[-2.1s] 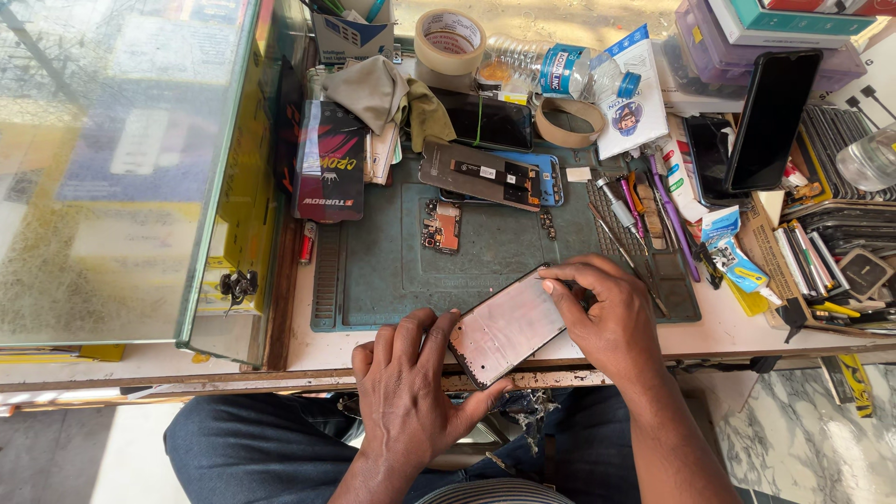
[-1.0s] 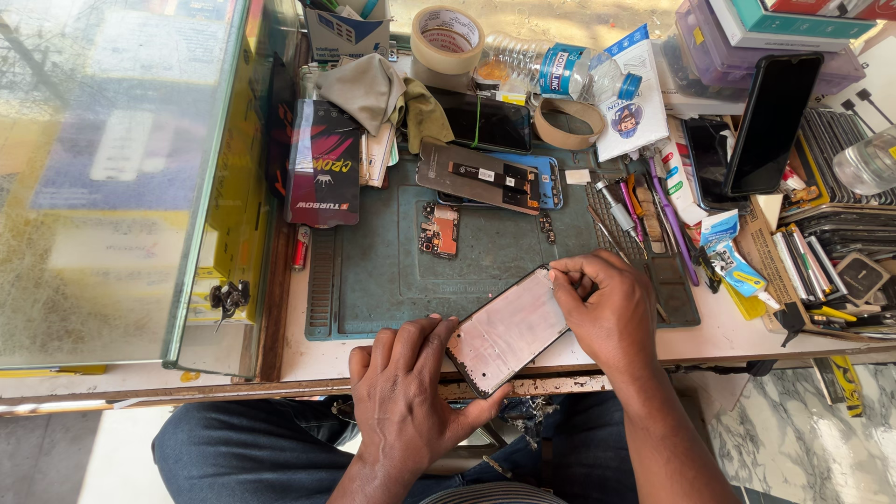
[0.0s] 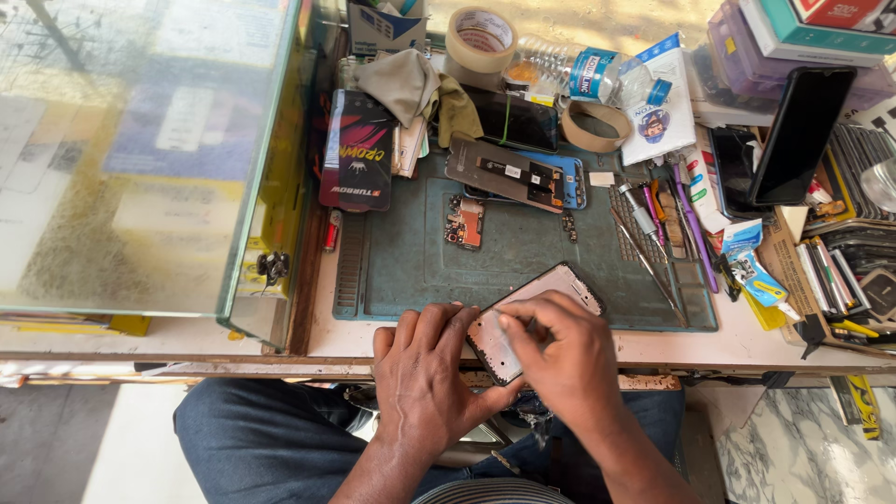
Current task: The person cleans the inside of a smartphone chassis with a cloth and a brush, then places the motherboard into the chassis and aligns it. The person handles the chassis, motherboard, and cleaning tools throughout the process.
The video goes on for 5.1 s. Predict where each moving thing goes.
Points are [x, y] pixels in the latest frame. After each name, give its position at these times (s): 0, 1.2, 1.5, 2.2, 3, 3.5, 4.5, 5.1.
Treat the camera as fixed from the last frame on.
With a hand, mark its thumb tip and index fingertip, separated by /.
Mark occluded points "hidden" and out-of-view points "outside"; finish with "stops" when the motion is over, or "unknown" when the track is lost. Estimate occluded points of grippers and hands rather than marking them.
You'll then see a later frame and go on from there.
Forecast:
left hand: [529, 387]/[470, 309] [516, 389]/[457, 322] stops
right hand: [504, 320]/[505, 310] [480, 322]/[482, 312] [511, 306]/[513, 298] [571, 271]/[576, 274] [498, 331]/[496, 320] [479, 322]/[482, 313] [493, 314]/[495, 310] [501, 308]/[505, 303]

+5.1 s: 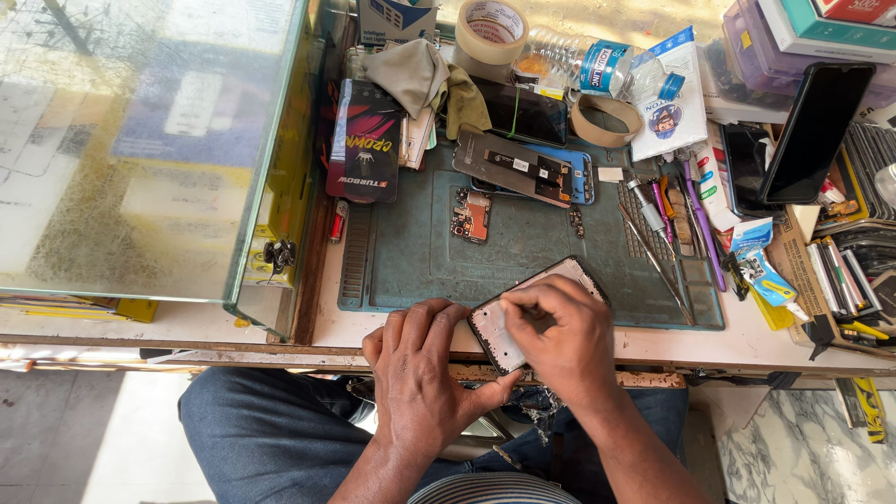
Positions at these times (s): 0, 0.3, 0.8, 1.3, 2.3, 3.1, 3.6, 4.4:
smartphone chassis: [535, 312] [532, 316] [532, 313] [542, 299] [525, 308] [445, 365] [447, 412] [473, 480]
purple toothbrush: [704, 227] [704, 227] [704, 227] [704, 227] [704, 227] [720, 209] [608, 442] [593, 492]
left hand: [524, 386]/[461, 313] [522, 384]/[460, 311] [521, 383]/[460, 311] [524, 385]/[461, 310] [513, 369]/[458, 293] [385, 364]/[377, 283] [349, 356]/[413, 299] [405, 398]/[468, 369]
right hand: [506, 303]/[510, 299] [563, 274]/[564, 272] [565, 273]/[569, 272] [483, 323]/[489, 315] [677, 270]/[679, 254] [717, 244]/[726, 223] [613, 449]/[601, 422] [584, 485]/[587, 463]

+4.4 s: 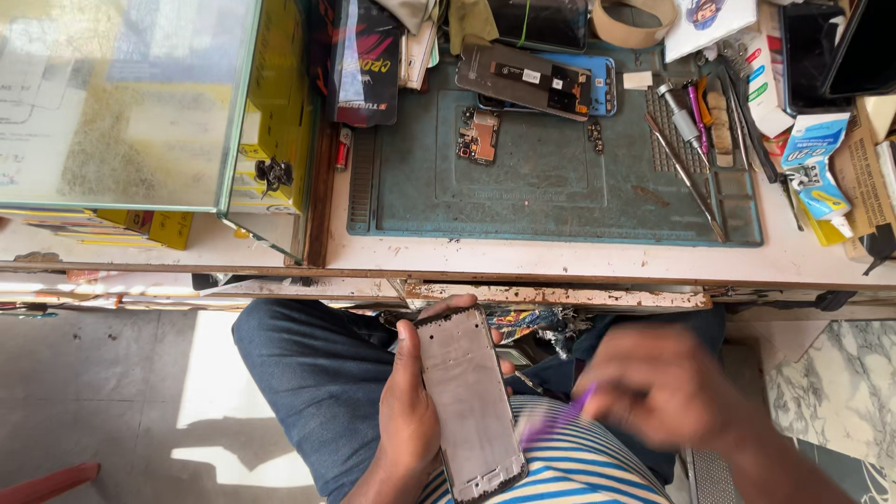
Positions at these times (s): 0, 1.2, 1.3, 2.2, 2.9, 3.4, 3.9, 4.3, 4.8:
smartphone chassis: [469, 402] [501, 427] [499, 426] [497, 417] [487, 414] [488, 416] [494, 411] [497, 419] [501, 421]
purple toothbrush: [577, 407] [610, 324] [569, 369] [615, 316] [578, 321] [592, 333] [599, 309] [554, 354] [532, 473]
left hand: [399, 326]/[465, 301] [444, 343]/[521, 333] [444, 340]/[520, 330] [440, 335]/[512, 310] [425, 341]/[493, 310] [429, 337]/[496, 309] [428, 314]/[538, 341] [382, 343]/[518, 321] [396, 336]/[525, 319]
right hand: [578, 406]/[583, 386] [597, 328]/[608, 313] [586, 359]/[597, 335] [612, 327]/[625, 312] [583, 328]/[594, 310] [580, 338]/[600, 321] [606, 323]/[615, 300] [555, 361]/[589, 350] [539, 464]/[569, 438]

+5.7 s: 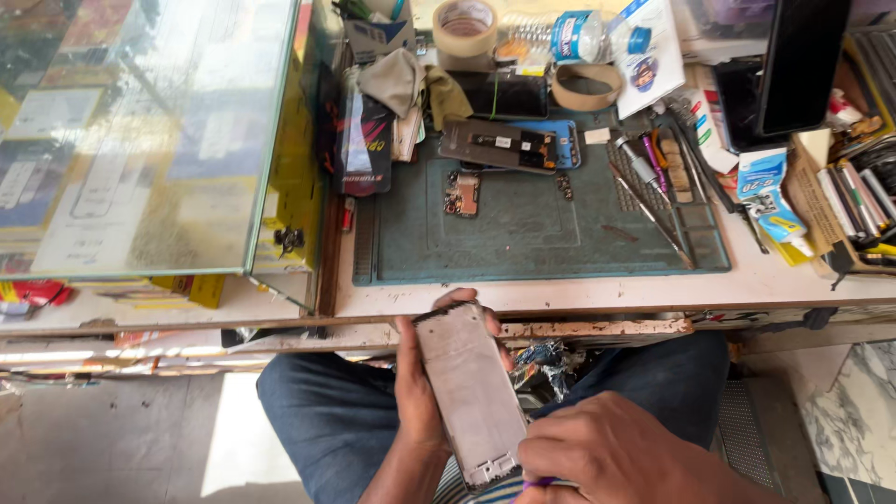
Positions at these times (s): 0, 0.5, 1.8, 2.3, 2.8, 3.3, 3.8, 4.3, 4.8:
smartphone chassis: [472, 393] [465, 366] [422, 374] [424, 372] [416, 380] [411, 383] [443, 337] [471, 278] [483, 237]
purple toothbrush: [539, 480] [516, 446] [674, 174] [660, 180] stops
phone motherboard: [462, 193] [462, 193] [462, 193] [462, 193] [457, 191] [470, 175] [604, 92] [712, 62] [745, 86]
left hand: [396, 316]/[471, 293] [378, 304]/[450, 269] [328, 331]/[399, 285] [331, 329]/[401, 286] [324, 343]/[390, 294] [320, 346]/[383, 294] [375, 318]/[388, 259] [425, 252]/[416, 207] [452, 195]/[433, 202]
right hand: [528, 494]/[561, 464] [529, 455]/[556, 427] [690, 200]/[694, 177] [546, 202]/[548, 187] [469, 228]/[471, 181] [488, 184]/[500, 175] [644, 103]/[651, 102] [757, 88]/[750, 97] [790, 116]/[790, 119]

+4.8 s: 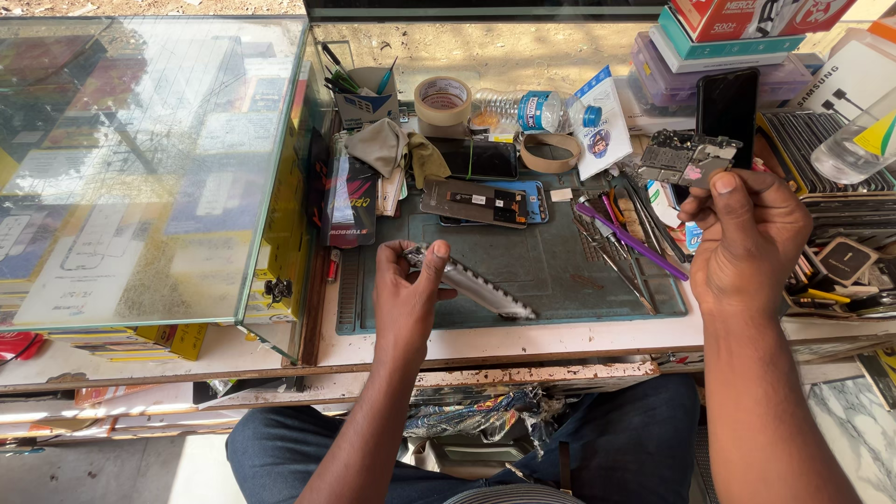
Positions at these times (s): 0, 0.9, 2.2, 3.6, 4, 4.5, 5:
smartphone chassis: [470, 283] [497, 287] [484, 288] [485, 293] stops
phone motherboard: [687, 158] [671, 174] [441, 293] [452, 295] stops
left hand: [442, 244]/[423, 250] [475, 308]/[444, 277] [431, 322]/[421, 303] [440, 324]/[432, 311] [439, 326]/[431, 307] [444, 328]/[433, 308] [450, 327]/[428, 299]
right hand: [725, 182]/[726, 185] [703, 193]/[702, 196] [462, 323]/[460, 306] [478, 302]/[465, 282] [476, 290]/[456, 284] [464, 309]/[450, 284] [477, 337]/[457, 266]

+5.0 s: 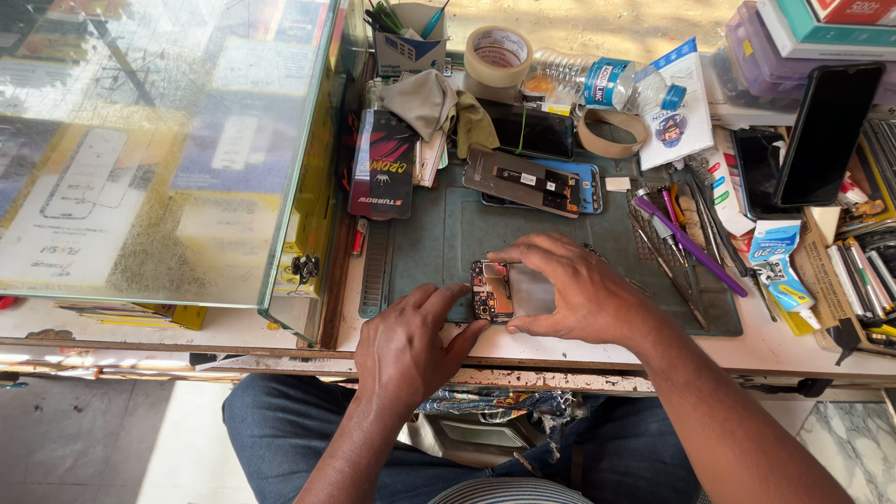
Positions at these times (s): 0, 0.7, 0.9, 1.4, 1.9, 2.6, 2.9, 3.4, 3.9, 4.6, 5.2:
left hand: [484, 323]/[460, 288] [494, 298]/[482, 263] [495, 306]/[484, 246] [493, 306]/[483, 249] [490, 303]/[483, 253] [492, 301]/[485, 256] [482, 294]/[482, 252] [483, 298]/[484, 253] [465, 294]/[488, 254] [477, 295]/[481, 259] [489, 291]/[485, 261]
right hand: [511, 336]/[496, 255] [521, 314]/[526, 288] [514, 313]/[519, 284] [512, 312]/[519, 289] [506, 314]/[509, 280] stops

